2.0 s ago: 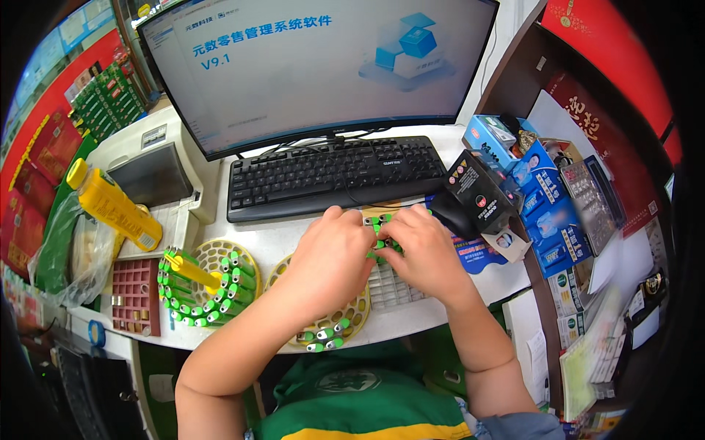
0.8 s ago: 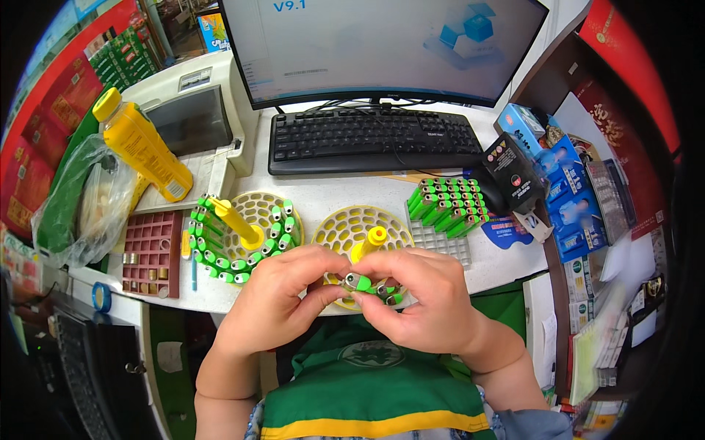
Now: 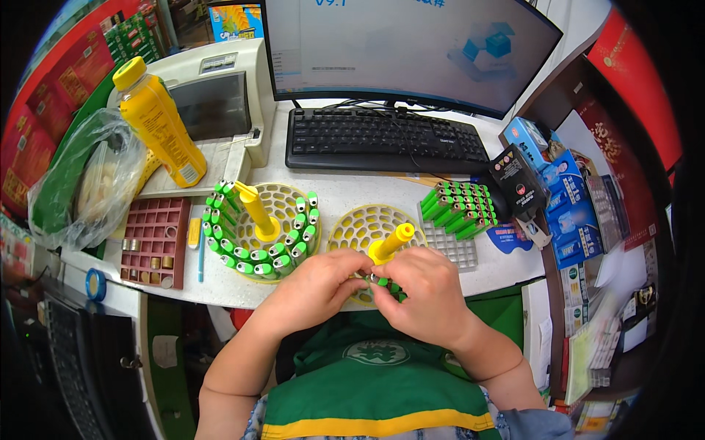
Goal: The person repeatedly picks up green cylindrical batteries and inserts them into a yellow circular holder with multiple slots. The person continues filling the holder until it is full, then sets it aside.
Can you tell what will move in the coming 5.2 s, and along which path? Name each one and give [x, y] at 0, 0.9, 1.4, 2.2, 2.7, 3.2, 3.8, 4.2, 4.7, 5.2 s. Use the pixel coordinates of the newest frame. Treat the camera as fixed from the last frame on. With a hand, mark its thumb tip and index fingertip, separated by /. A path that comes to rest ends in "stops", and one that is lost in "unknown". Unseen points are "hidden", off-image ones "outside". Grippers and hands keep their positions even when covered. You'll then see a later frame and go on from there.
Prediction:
green lighter: hidden hidden hidden [480, 225] [480, 223] [495, 271] [387, 302] [379, 301] stops
green lighter: hidden hidden hidden hidden hidden [471, 279] [360, 299] [355, 300] [354, 299] hidden
left hand: [364, 285]/[368, 271] [365, 294]/[371, 280] [362, 291]/[367, 277] [471, 245]/[474, 229] [465, 235]/[468, 222] [478, 283]/[478, 267] [372, 310]/[373, 290] [372, 306]/[372, 292] [367, 304]/[366, 293] [359, 305]/[359, 291]
right hand: [375, 284]/[379, 274] [381, 298]/[386, 296] [377, 296]/[380, 291] [478, 236]/[486, 222] [474, 233]/[483, 220] [488, 279]/[494, 260] [391, 311]/[391, 298] [384, 307]/[384, 298] stops

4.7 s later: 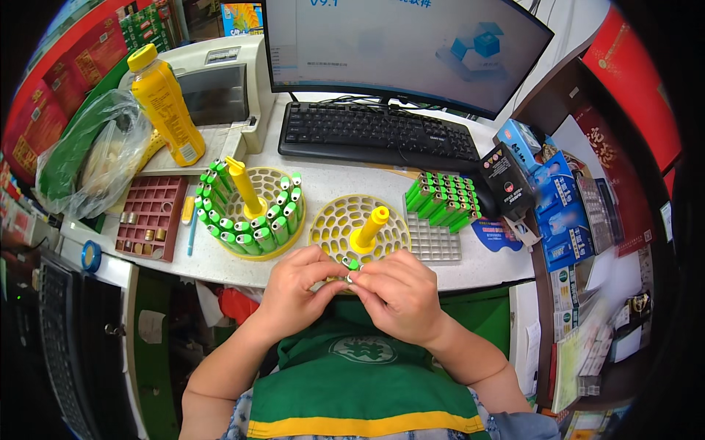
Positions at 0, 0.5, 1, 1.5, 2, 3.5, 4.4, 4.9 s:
green lighter: hidden hidden [472, 216] [475, 215] [470, 264] [335, 266] hidden hidden
green lighter: hidden hidden hidden hidden [438, 263] [322, 265] hidden hidden
green lighter: hidden hidden hidden hidden hidden hidden [453, 208] [466, 202]
left hand: [344, 286]/[343, 274] [337, 288]/[337, 273] [457, 237]/[459, 223] [457, 225]/[458, 214] [438, 275]/[449, 254] [329, 274]/[333, 263] [441, 219]/[441, 207] [452, 209]/[451, 194]
right hand: [354, 286]/[356, 277] [358, 290]/[359, 278] [472, 225]/[477, 214] [472, 222]/[477, 212] [459, 272]/[471, 249] [337, 276]/[343, 270] [448, 216]/[457, 206] [460, 208]/[466, 198]

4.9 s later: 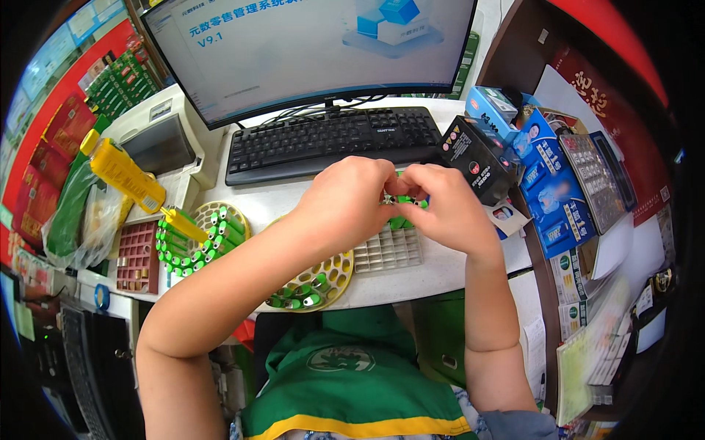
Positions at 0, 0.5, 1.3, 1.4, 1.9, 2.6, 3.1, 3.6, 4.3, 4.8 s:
yellow round slotted holder: [311, 268] [311, 268] [311, 268] [311, 268] [311, 268] [311, 268] [299, 255] stops
green lighter: [405, 200] [341, 286] [326, 294] [325, 292] [327, 295] [331, 292] [328, 291] [275, 296] stops
green lighter: [388, 199] [327, 288] [316, 299] [316, 299] [318, 302] [318, 302] [318, 301] hidden hidden hidden
green lighter: hidden hidden hidden hidden hidden hidden hidden hidden [423, 208] [408, 211]
left hand: [387, 212]/[384, 195] [340, 297]/[328, 279] [325, 299]/[318, 288] [325, 299]/[318, 288] [327, 303]/[320, 294] [322, 303]/[316, 296] [323, 301]/[318, 294] [271, 303]/[272, 287] [403, 241]/[399, 214] [398, 221]/[397, 208]
right hand: [399, 209]/[404, 195] [347, 290]/[345, 276] [340, 296]/[332, 288] [339, 296]/[331, 289] [337, 305]/[334, 294] [335, 297]/[329, 283] [333, 294]/[329, 283] [285, 305]/[282, 291] [425, 216]/[428, 202] [413, 218]/[414, 204]

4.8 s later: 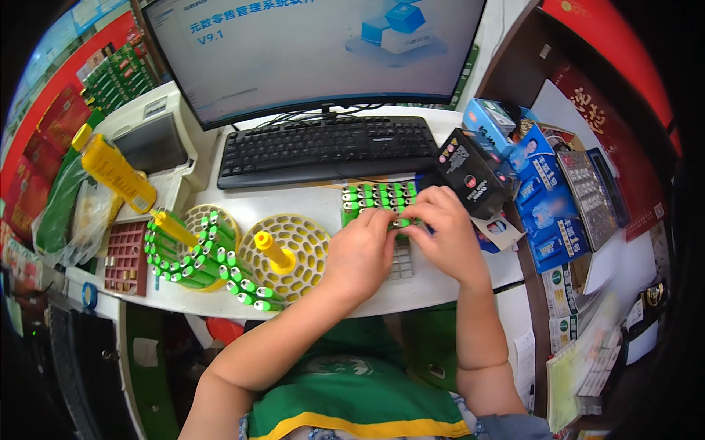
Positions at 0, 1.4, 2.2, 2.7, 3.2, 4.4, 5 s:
green lighter: [402, 223] [293, 291] hidden hidden hidden hidden hidden
green lighter: hidden hidden [414, 219] [407, 245] [298, 304] [290, 304] hidden
left hand: [392, 232]/[391, 219] [278, 299]/[278, 290] [394, 236]/[392, 224] [387, 260]/[386, 249] [285, 314]/[282, 300] [280, 310]/[277, 301] [308, 299]/[303, 289]
right hand: [407, 230]/[409, 216] [298, 299]/[294, 283] [418, 223]/[422, 215] [401, 257]/[406, 239] [305, 310]/[304, 296] [298, 309]/[292, 296] [382, 245]/[389, 226]

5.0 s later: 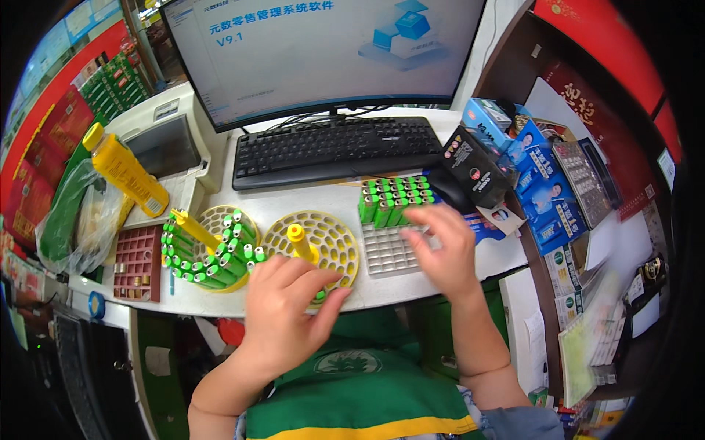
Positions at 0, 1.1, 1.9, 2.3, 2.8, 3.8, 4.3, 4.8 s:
green lighter: hidden [413, 203] [330, 269] [331, 270] [331, 273] [319, 276] hidden hidden
green lighter: hidden hidden hidden hidden hidden [424, 202] [431, 216] [339, 284]
left hand: [339, 288]/[335, 277] [397, 209]/[399, 200] [322, 280]/[320, 270] [319, 280]/[317, 274] [322, 283]/[318, 277] [415, 215]/[415, 202] [421, 223]/[418, 215] [330, 293]/[332, 283]
right hand: [402, 235]/[408, 217] [412, 209]/[420, 199] [337, 272]/[336, 260] [337, 274]/[333, 264] [338, 275]/[332, 264] [424, 207]/[429, 199] [429, 221]/[430, 208] [344, 289]/[343, 275]

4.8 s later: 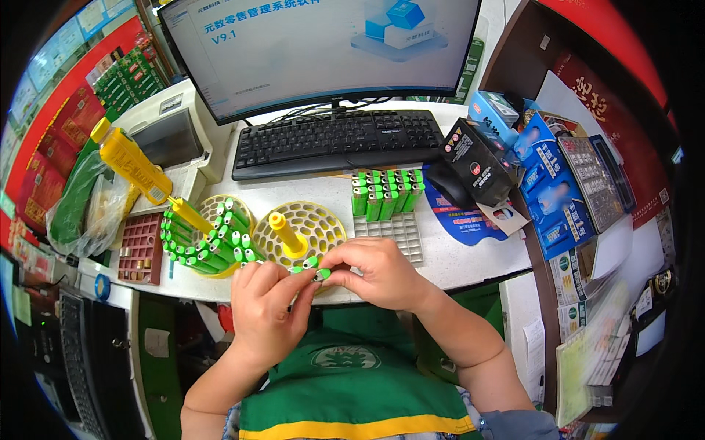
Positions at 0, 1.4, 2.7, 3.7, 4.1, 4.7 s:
green lighter: hidden [421, 190] [340, 255] [333, 269] [310, 288] hidden
left hand: [311, 284]/[311, 274] [378, 221]/[377, 212] [332, 268]/[325, 257] [325, 280]/[320, 275] [297, 295]/[300, 282] [361, 221]/[356, 211]
right hand: [327, 281]/[325, 267] [428, 192]/[430, 184] [347, 261]/[339, 246] [338, 272]/[336, 262] [312, 296]/[316, 288] [392, 206]/[396, 194]

